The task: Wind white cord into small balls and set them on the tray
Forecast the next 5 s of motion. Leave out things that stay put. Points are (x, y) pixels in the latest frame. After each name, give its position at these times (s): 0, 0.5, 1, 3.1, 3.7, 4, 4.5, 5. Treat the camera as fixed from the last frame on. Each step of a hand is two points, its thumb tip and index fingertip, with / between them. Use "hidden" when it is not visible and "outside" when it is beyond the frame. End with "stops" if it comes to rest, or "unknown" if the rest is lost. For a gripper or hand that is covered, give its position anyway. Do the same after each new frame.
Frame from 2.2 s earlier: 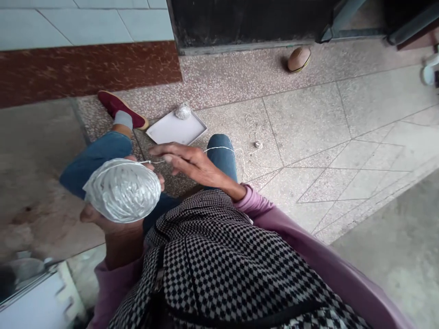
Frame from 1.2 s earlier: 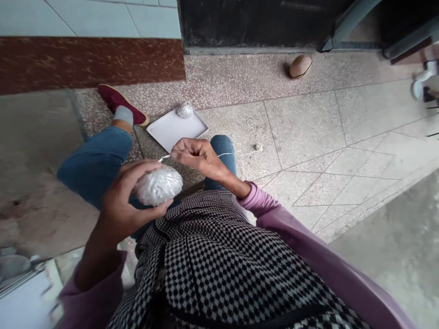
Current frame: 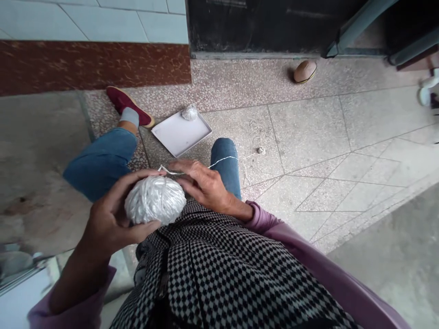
large ball of white cord: (156, 201) (159, 203) (161, 205) hidden (182, 188) (177, 190) (168, 178) (174, 186)
right hand: (171, 181)/(165, 177) (179, 172)/(167, 174) (169, 175)/(182, 184) (175, 177)/(193, 184) (177, 164)/(189, 175) (178, 165)/(190, 179) (174, 187)/(185, 191) (173, 161)/(189, 175)

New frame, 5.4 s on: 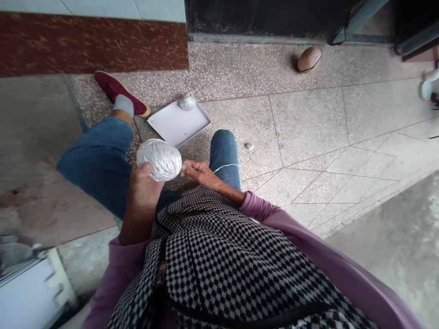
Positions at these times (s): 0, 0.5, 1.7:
large ball of white cord: (159, 160) (169, 167) (183, 175)
left hand: (159, 159)/(155, 146) (173, 171)/(165, 154) (173, 170)/(187, 170)
right hand: (171, 163)/(182, 176) (177, 169)/(193, 175) (159, 145)/(176, 160)

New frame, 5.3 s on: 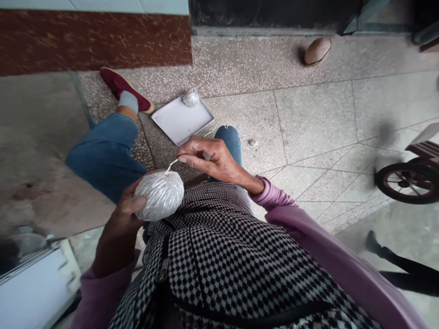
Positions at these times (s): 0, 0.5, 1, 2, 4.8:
large ball of white cord: (159, 195) (154, 196) (163, 200) (173, 168) (133, 135)
left hand: (148, 191)/(154, 178) (137, 194)/(148, 184) (155, 199)/(165, 176) (173, 172)/(165, 154) (129, 132)/(128, 108)
right hand: (168, 164)/(173, 164) (180, 176)/(193, 176) (185, 157)/(196, 166) (171, 169)/(187, 171) (155, 150)/(150, 140)

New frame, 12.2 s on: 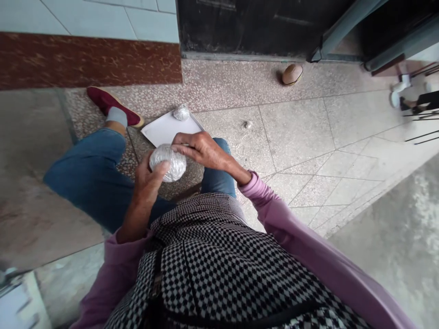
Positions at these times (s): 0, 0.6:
large ball of white cord: (168, 163) (177, 168)
left hand: (169, 162)/(161, 154) (183, 174)/(172, 155)
right hand: (162, 151)/(174, 158) (157, 135)/(180, 146)

